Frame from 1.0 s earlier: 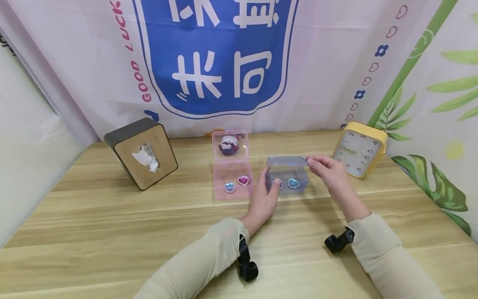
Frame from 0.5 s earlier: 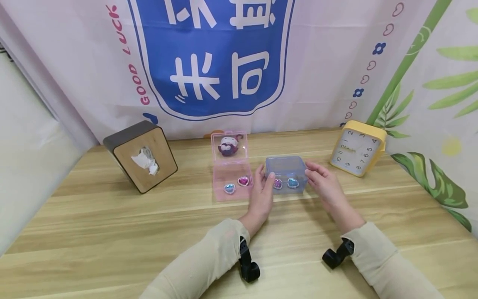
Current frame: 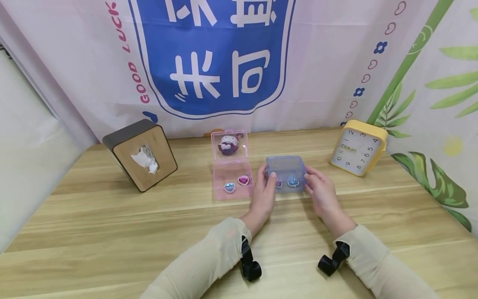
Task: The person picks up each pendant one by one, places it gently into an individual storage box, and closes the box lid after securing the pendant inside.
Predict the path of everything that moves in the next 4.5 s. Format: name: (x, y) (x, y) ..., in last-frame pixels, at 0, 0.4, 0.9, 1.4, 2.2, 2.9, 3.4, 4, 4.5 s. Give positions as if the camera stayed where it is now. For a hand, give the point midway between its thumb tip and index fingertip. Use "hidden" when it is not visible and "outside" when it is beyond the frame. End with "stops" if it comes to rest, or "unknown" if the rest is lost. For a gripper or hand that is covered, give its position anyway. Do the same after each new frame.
left hand: (264, 168) (265, 171) (266, 170) (258, 169) (213, 175) (214, 179) unknown
right hand: (299, 171) (298, 172) (301, 170) (308, 143) (253, 136) (236, 140) (238, 137) (242, 147) (243, 164)

